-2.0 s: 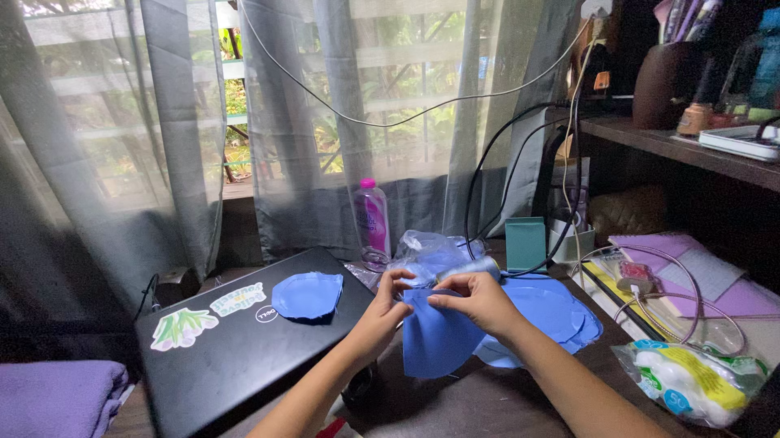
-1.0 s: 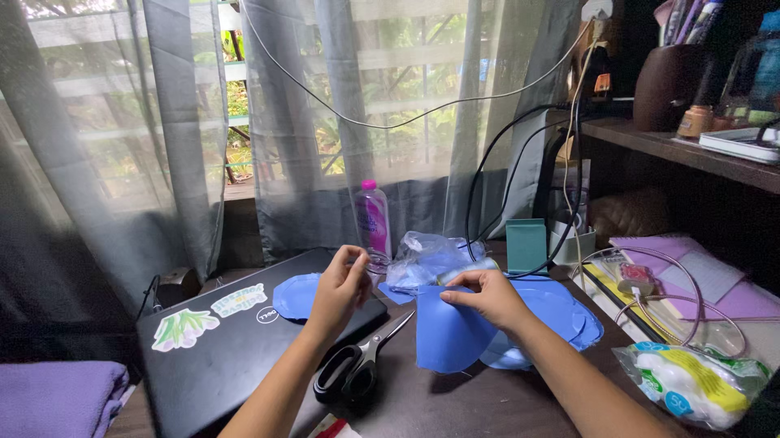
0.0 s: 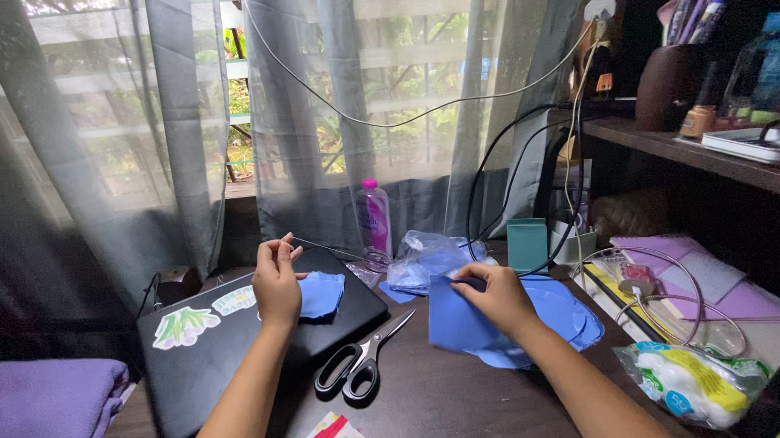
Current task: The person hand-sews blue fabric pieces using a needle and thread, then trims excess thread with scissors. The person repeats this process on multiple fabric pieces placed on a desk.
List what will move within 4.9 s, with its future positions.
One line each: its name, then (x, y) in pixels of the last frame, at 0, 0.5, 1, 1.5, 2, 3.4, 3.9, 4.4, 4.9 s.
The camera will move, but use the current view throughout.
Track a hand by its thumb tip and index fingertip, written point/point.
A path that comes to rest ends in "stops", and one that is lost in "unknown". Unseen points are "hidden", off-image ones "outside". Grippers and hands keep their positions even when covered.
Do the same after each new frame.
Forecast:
blue fabric piece: (461, 319) (448, 316) (446, 333) (451, 344) (450, 345) (445, 344) (435, 346) (438, 348) (445, 350)
sewing needle with thread: (296, 240) (282, 245) (338, 252) (415, 295) (416, 298) (418, 296) (416, 294) (417, 301) (345, 267)
left hand: (283, 245)/(290, 246) (270, 247)/(276, 250) (331, 251)/(339, 250) (408, 297)/(404, 301) (414, 299)/(405, 305) (418, 309)/(409, 302) (407, 286)/(408, 279) (409, 296)/(418, 305) (326, 257)/(337, 262)
right hand: (458, 290)/(459, 282) (447, 306)/(437, 297) (439, 301)/(436, 296) (440, 312)/(435, 306) (439, 312)/(433, 305) (432, 310)/(429, 306) (427, 309)/(424, 305) (429, 313)/(425, 308) (430, 317)/(428, 311)

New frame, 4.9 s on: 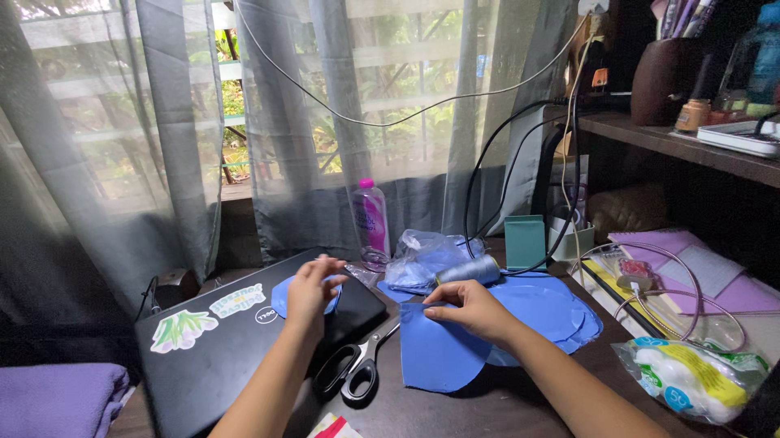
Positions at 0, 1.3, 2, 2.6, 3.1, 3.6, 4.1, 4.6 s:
sewing needle with thread: (341, 268) (276, 261) (267, 259) (324, 254) (410, 296) (416, 298) stops
left hand: (322, 257)/(333, 262) (251, 260)/(263, 261) (252, 256)/(261, 261) (312, 249)/(323, 255) (409, 302)/(404, 304) (416, 301)/(407, 306) stops

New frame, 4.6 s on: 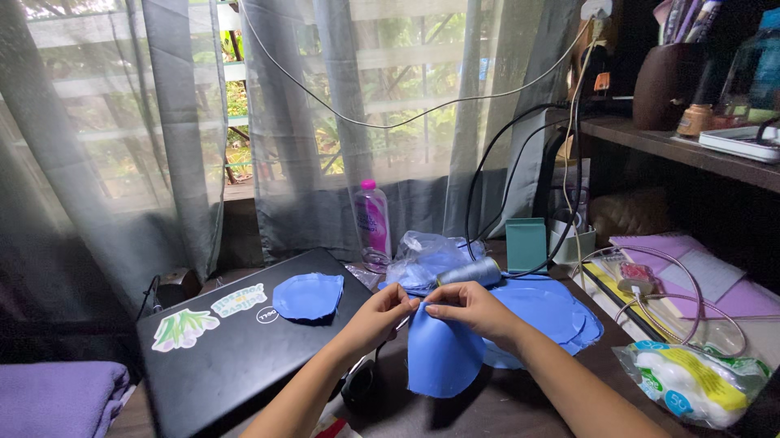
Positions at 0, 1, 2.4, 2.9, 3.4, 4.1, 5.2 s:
sewing needle with thread: (420, 301) (421, 301) (418, 295) (422, 300) (371, 255) (289, 245) (237, 254)
left hand: (417, 302)/(405, 310) (416, 303)/(404, 309) (416, 302)/(420, 294) (419, 310)/(417, 299) (352, 252)/(357, 254) (277, 244)/(289, 240) (237, 251)/(249, 246)
right hand: (430, 312)/(423, 310) (429, 312)/(421, 311) (425, 315)/(424, 316) (429, 303)/(427, 306) (429, 309)/(432, 306) (432, 310)/(434, 307) (437, 311)/(437, 302)

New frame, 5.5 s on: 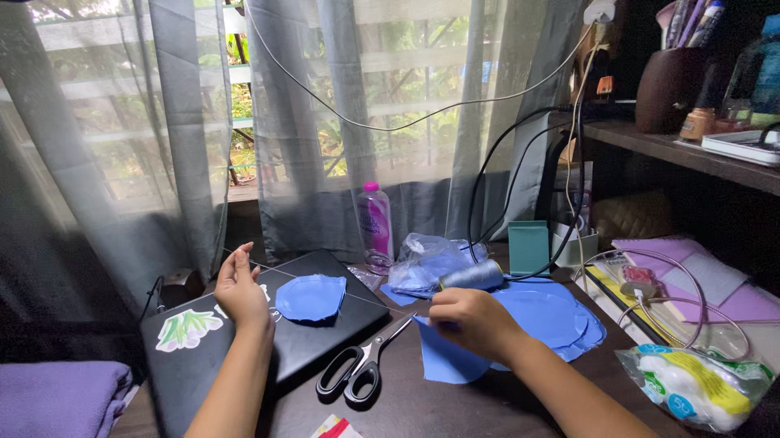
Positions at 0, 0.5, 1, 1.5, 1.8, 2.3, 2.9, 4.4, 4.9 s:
blue fabric piece: (450, 353) (450, 353) (421, 312) (452, 326) (446, 340) (453, 348) (449, 348) stops
sewing needle with thread: (239, 254) (238, 256) (252, 254) (231, 261) (226, 265) (234, 257) (407, 293) (418, 301) (418, 301)
left hand: (237, 253)/(250, 247) (232, 251)/(242, 244) (248, 251)/(265, 248) (223, 261)/(240, 256) (218, 265)/(236, 259) (229, 255)/(243, 252) (397, 295)/(396, 303) (414, 307)/(418, 310) (414, 307)/(416, 309)
right hand: (436, 329)/(438, 322) (438, 328)/(439, 324) (435, 327)/(431, 325) (442, 305)/(434, 295) (436, 306)/(431, 297) (440, 316)/(433, 306) (436, 313)/(433, 309) stops

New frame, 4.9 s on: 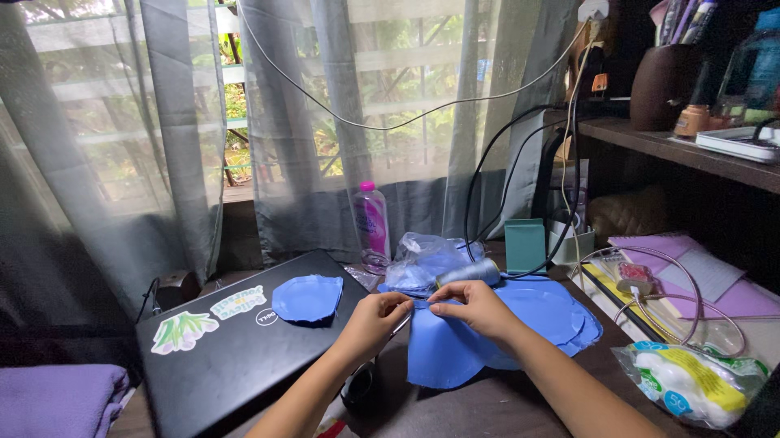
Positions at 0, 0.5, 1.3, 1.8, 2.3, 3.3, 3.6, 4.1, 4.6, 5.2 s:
sewing needle with thread: (416, 301) (417, 304) (410, 288) (420, 301) (347, 268) (270, 257) (256, 258) (244, 258) (322, 254) (408, 301)
left hand: (411, 306)/(414, 308) (413, 311)/(411, 307) (402, 282)/(403, 281) (412, 307)/(418, 309) (334, 260)/(343, 263) (262, 257)/(277, 252) (247, 260)/(260, 254) (242, 259)/(259, 256) (312, 261)/(325, 256) (404, 301)/(403, 304)

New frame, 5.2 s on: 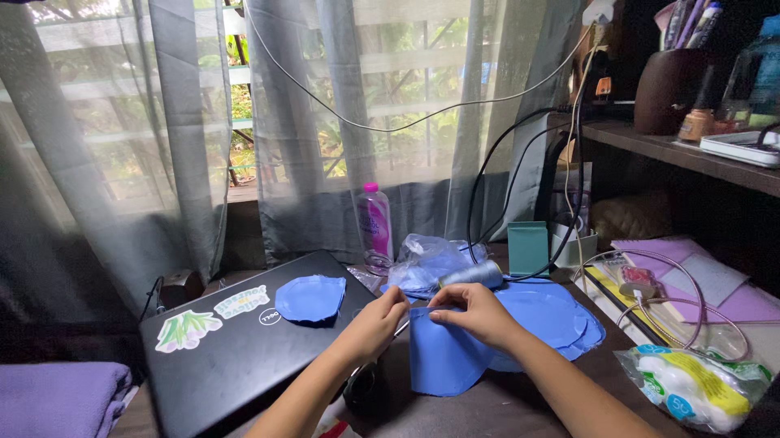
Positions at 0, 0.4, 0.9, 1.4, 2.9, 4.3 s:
sewing needle with thread: (411, 303) (420, 304) (421, 304) (422, 304) (416, 297) (290, 253)
left hand: (406, 302)/(406, 306) (420, 306)/(410, 312) (418, 306)/(410, 313) (418, 306)/(411, 314) (416, 302)/(420, 293) (284, 250)/(295, 251)

